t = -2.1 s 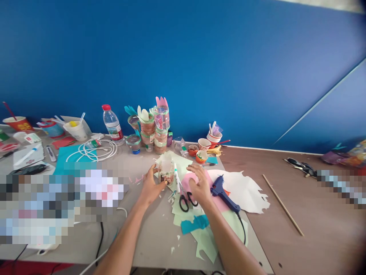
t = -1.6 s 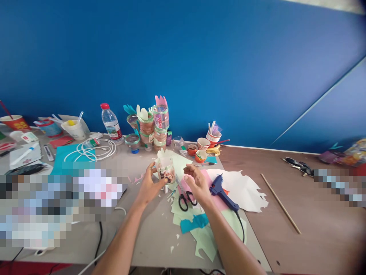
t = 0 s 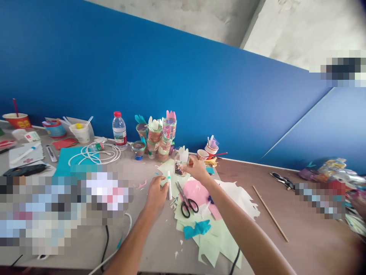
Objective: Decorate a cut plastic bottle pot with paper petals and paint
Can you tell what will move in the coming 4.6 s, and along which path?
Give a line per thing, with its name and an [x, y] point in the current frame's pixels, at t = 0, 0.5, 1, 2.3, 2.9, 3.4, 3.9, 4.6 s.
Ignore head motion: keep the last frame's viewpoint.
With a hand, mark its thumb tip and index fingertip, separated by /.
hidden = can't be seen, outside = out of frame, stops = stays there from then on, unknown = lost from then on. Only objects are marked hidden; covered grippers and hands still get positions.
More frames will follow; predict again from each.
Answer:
small bottle pot with pale paper petals: [182, 162] [191, 142] [177, 157] stops
clear cut bottle with white and green label: hidden hidden hidden [188, 147] [175, 172] [165, 171] [162, 173] [158, 175]
left hand: [166, 183]/[166, 179] [165, 183]/[166, 177] [167, 183]/[167, 179] [168, 183]/[166, 177] [178, 187]/[176, 175] [168, 176]/[166, 175] [158, 171]/[163, 171] [157, 170]/[161, 173]
right hand: [182, 167]/[184, 161] [189, 144]/[194, 142] [173, 161]/[176, 157] [188, 155]/[190, 157] [179, 189]/[177, 185] [213, 176]/[209, 173] [197, 185]/[192, 186] [177, 184]/[173, 184]

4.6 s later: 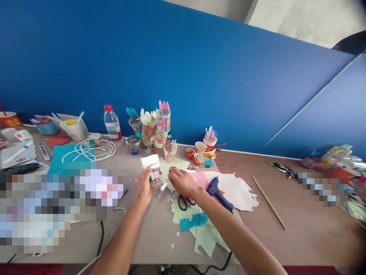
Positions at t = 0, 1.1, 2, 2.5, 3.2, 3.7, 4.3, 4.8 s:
clear cut bottle with white and green label: [152, 170] [176, 180] [171, 187] [171, 187] [171, 187] [171, 187] [164, 186] [168, 184]
white marker with teal band: [165, 184] [195, 176] [200, 174] [189, 181] [194, 183] [208, 172] [177, 186] [181, 184]
left hand: [151, 165]/[156, 167] [172, 177]/[174, 172] [158, 172]/[156, 167] [171, 184]/[173, 174] [175, 185]/[176, 186] [152, 167]/[156, 167] [150, 175]/[152, 174] [159, 175]/[159, 171]
right hand: [173, 178]/[169, 178] [187, 176]/[188, 166] [198, 174]/[193, 166] [191, 178]/[185, 180] [189, 178]/[184, 184] [209, 165]/[205, 159] [170, 193]/[167, 177] [174, 191]/[171, 176]

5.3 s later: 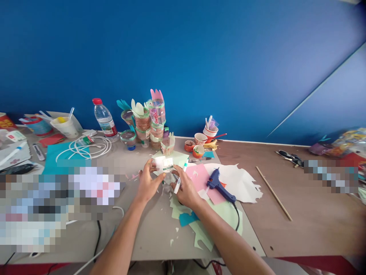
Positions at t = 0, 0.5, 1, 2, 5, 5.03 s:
clear cut bottle with white and green label: [164, 170] [165, 168] [177, 170] [170, 169] [157, 170] [158, 170]
white marker with teal band: [181, 177] [183, 177] [187, 172] [172, 189] [157, 203] [157, 203]
long red paintbrush: [220, 135] [220, 135] [220, 135] [220, 135] [237, 138] [237, 138]
left hand: [164, 173]/[155, 160] [168, 176]/[160, 159] [151, 176]/[145, 176] [154, 165]/[155, 166] [154, 165]/[161, 164] [154, 165]/[161, 164]
right hand: [173, 184]/[173, 165] [173, 182]/[175, 165] [176, 176]/[180, 162] [173, 195]/[169, 187] [227, 131]/[223, 134] [228, 131]/[225, 134]

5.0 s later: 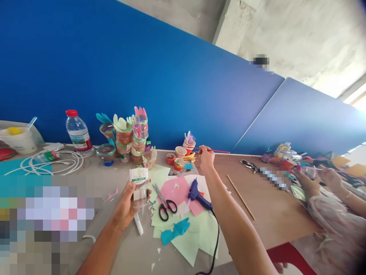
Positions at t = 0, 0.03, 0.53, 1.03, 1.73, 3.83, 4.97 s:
long red paintbrush: [210, 151] [211, 151] [211, 154] [210, 149] [209, 143] [198, 144] [193, 152]

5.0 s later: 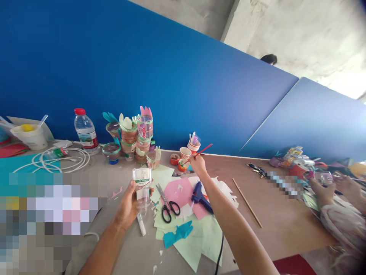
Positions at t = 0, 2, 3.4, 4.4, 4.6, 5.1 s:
clear cut bottle with white and green label: [142, 186] hidden [142, 193] [138, 199] [140, 190] [142, 183]
long red paintbrush: [198, 154] [189, 183] [189, 180] [188, 180] [190, 179] [191, 182]
right hand: [192, 156]/[190, 159] [182, 181]/[181, 181] [184, 178]/[183, 178] [185, 178]/[183, 178] [187, 177]/[187, 178] [187, 181]/[185, 181]

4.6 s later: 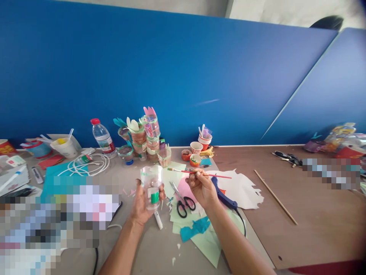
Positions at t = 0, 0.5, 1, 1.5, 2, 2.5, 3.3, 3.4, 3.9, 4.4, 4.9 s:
clear cut bottle with white and green label: [152, 187] [154, 180] [155, 181] [153, 179] [152, 177] [153, 177] [151, 177] stops
long red paintbrush: [200, 173] [201, 176] [201, 175] [199, 178] [198, 178] [197, 178] [196, 180] [199, 178] [196, 183] [201, 192] [205, 196]
left hand: [147, 179]/[157, 185] [161, 184]/[155, 179] [163, 185]/[156, 177] [159, 182]/[155, 176] [159, 184]/[151, 176] [160, 184]/[150, 177] [159, 183]/[144, 175] [159, 183]/[144, 175] [158, 183]/[142, 172] [154, 183]/[140, 172] [152, 183]/[140, 172]
right hand: [197, 172]/[196, 172] [196, 176]/[194, 176] [194, 173]/[193, 173] [191, 177]/[190, 177] [191, 177]/[189, 178] [190, 177]/[189, 177] [189, 177]/[187, 178] [190, 176]/[189, 177] [185, 182]/[183, 180] [184, 187]/[180, 186] [184, 187]/[180, 186]

